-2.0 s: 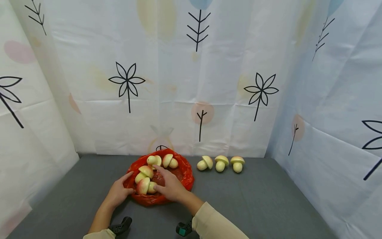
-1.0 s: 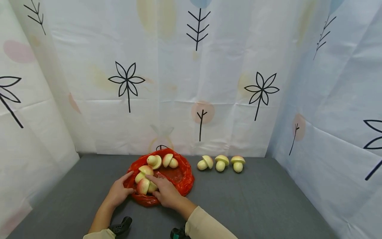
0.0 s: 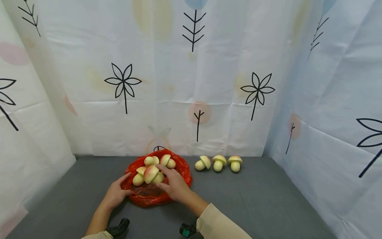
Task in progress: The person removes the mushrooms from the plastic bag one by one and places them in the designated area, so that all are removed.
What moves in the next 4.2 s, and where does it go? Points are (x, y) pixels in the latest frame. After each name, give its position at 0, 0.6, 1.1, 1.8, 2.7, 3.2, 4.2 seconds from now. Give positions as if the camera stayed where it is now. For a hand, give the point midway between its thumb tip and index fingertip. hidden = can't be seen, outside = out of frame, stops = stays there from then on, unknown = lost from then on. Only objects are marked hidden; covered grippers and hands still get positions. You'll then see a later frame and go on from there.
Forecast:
toy mushroom with pink cap: (153, 175) (170, 163) (189, 162) (221, 151) (234, 158) (240, 159) (250, 159)
right hand: (154, 176) (172, 165) (192, 163) (223, 153) (237, 160) (243, 160) (253, 160)

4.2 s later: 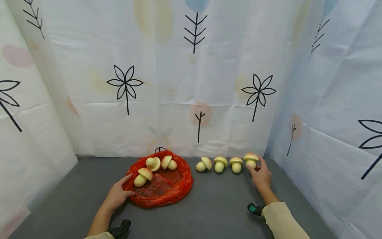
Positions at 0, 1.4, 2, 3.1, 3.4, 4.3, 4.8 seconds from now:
right hand: (254, 162) (256, 166) (259, 166) (224, 162) (212, 162) (178, 158) (171, 161)

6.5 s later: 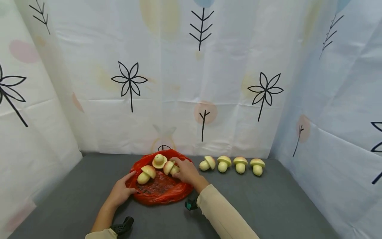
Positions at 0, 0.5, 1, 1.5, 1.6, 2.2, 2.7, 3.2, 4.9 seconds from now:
toy mushroom with pink cap: (171, 169) (172, 165) (179, 161) (192, 163) (196, 164) (208, 171) (212, 175) stops
right hand: (169, 169) (170, 166) (179, 162) (192, 163) (196, 164) (209, 172) (211, 176) (212, 176) (217, 173)

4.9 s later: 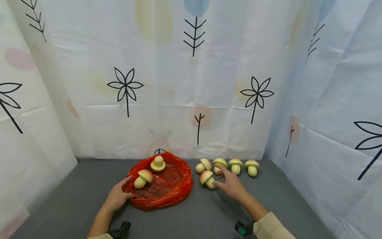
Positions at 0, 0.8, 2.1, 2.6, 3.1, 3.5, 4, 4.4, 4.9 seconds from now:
toy mushroom with pink cap: (144, 179) (144, 179) (144, 179) (144, 179) (144, 179) (142, 180) (144, 181) (148, 184) (154, 184)
right hand: (212, 175) (202, 174) (164, 175) (150, 173) (139, 178) (138, 182) (142, 182) (145, 183) (152, 181)

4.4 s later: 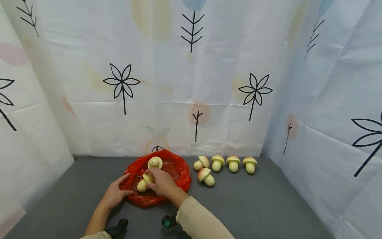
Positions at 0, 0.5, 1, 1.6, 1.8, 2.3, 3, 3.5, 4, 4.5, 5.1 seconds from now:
toy mushroom with pink cap: (146, 182) (152, 182) (164, 178) (185, 165) (192, 164) (206, 163) (223, 171) (226, 175) stops
right hand: (143, 181) (150, 180) (161, 176) (185, 165) (192, 164) (208, 164) (224, 171) stops

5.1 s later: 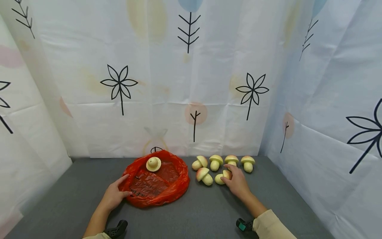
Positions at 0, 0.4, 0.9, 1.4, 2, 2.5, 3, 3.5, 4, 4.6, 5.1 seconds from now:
right hand: (222, 173) (221, 173) (219, 172) (218, 171) (216, 169) (212, 165) (195, 162) (178, 163) (164, 165) (153, 167) (148, 166)

